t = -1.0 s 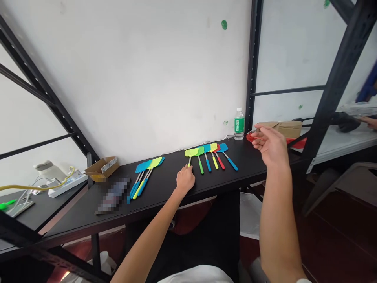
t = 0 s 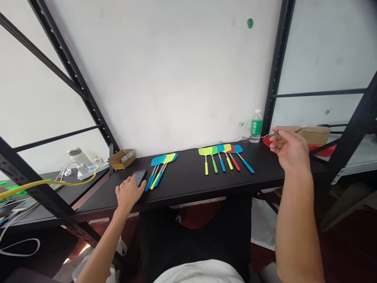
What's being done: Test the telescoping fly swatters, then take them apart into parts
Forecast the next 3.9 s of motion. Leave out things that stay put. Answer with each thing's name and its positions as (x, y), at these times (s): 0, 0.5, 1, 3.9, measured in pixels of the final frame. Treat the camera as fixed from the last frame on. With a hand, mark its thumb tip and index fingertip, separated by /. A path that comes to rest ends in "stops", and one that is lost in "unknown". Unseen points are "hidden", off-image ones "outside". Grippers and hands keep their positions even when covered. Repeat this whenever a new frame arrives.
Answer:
blue telescoping fly swatter: (163, 171) (163, 171) (163, 171) (199, 177)
dark smartphone: (135, 181) (132, 184) (126, 184) (124, 184)
left hand: (144, 179)/(137, 175) (135, 188)/(120, 183) (129, 188)/(114, 185) (192, 187)/(191, 194)
right hand: (278, 133)/(273, 130) (273, 134)/(268, 132) (271, 135)/(266, 132) unknown

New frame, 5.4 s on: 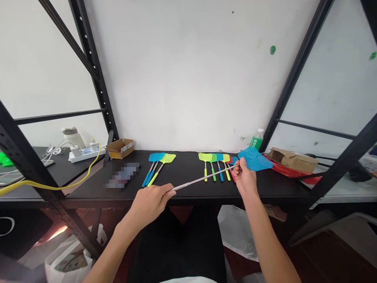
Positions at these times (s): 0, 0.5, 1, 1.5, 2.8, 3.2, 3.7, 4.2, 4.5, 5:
blue telescoping fly swatter: (203, 178) (195, 173) (198, 168) (186, 176) (182, 172) (183, 173) (173, 169) (171, 170) (176, 172) (191, 181)
left hand: (171, 190)/(166, 200) (161, 185)/(165, 183) (176, 190)/(178, 189) (162, 175)/(164, 193) (123, 174)/(111, 190) (126, 171)/(117, 189) (109, 166)/(108, 173) (99, 170)/(95, 172) (89, 173)/(77, 170) (101, 173)/(102, 177)
right hand: (241, 157)/(238, 164) (219, 161)/(212, 166) (225, 161)/(215, 166) (216, 164)/(205, 169) (256, 158)/(250, 165) (254, 159)/(248, 165) (243, 161)/(241, 164) (260, 165)/(257, 169) (270, 167)/(267, 169) (297, 178)/(294, 172)

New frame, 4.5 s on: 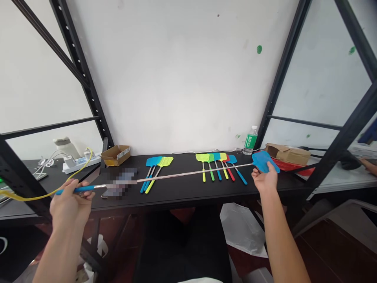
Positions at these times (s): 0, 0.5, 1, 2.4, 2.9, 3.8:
blue telescoping fly swatter: (174, 175) (190, 182) (191, 183) (180, 184) (182, 184) (190, 185)
left hand: (86, 182)/(74, 180) (99, 182)/(100, 186) unknown
right hand: (266, 163)/(264, 166) (293, 172)/(290, 166) (293, 172)/(289, 166) (248, 167)/(249, 166) (240, 171)/(237, 168) (212, 174)/(209, 172)

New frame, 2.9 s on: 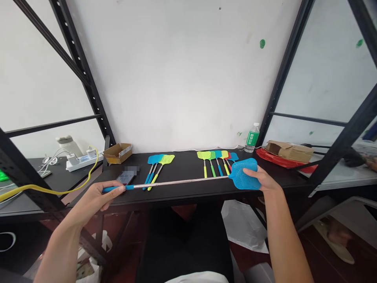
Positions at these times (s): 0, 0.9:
blue telescoping fly swatter: (184, 181) (192, 182)
left hand: (125, 189)/(124, 191) (158, 187)/(157, 195)
right hand: (242, 168)/(238, 165) (214, 171)/(210, 169)

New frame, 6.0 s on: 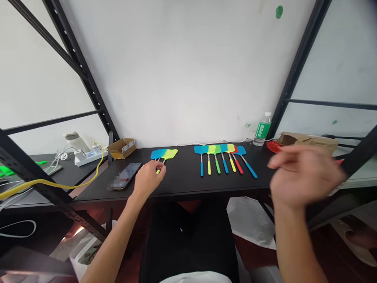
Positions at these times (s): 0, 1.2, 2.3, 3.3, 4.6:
yellow-green telescoping fly swatter: (164, 161) (183, 174) (198, 174) (197, 179) (201, 172)
left hand: (161, 169)/(160, 169) (162, 184)/(165, 182) (187, 186)/(189, 187) (188, 187)/(191, 200) (180, 188)/(178, 197)
right hand: (276, 149)/(260, 147) (209, 166)/(208, 160) (199, 168)/(196, 172) (202, 165)/(201, 170) (210, 157)/(205, 167)

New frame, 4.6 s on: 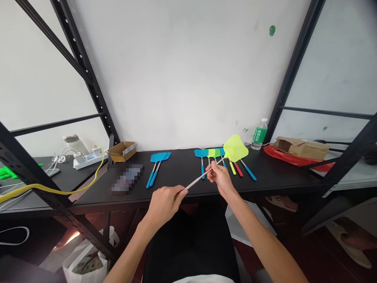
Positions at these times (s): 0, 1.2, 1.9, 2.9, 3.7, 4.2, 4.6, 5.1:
yellow-green telescoping fly swatter: (205, 175) (194, 174) (193, 169) (201, 166) (182, 160) (177, 166) (181, 167) (177, 176)
left hand: (185, 189)/(182, 199) (169, 187)/(170, 187) (142, 181)/(141, 181) outside/(204, 239) (129, 162)/(135, 167) (123, 171)/(124, 170) (115, 172)/(114, 172) (104, 173)/(106, 181)
right hand: (213, 160)/(208, 170) (219, 158)/(213, 165) (250, 151)/(244, 158) (256, 153)/(250, 159) (251, 149)/(246, 155) (255, 152)/(252, 153) (270, 154)/(266, 157) (283, 169)/(282, 161)

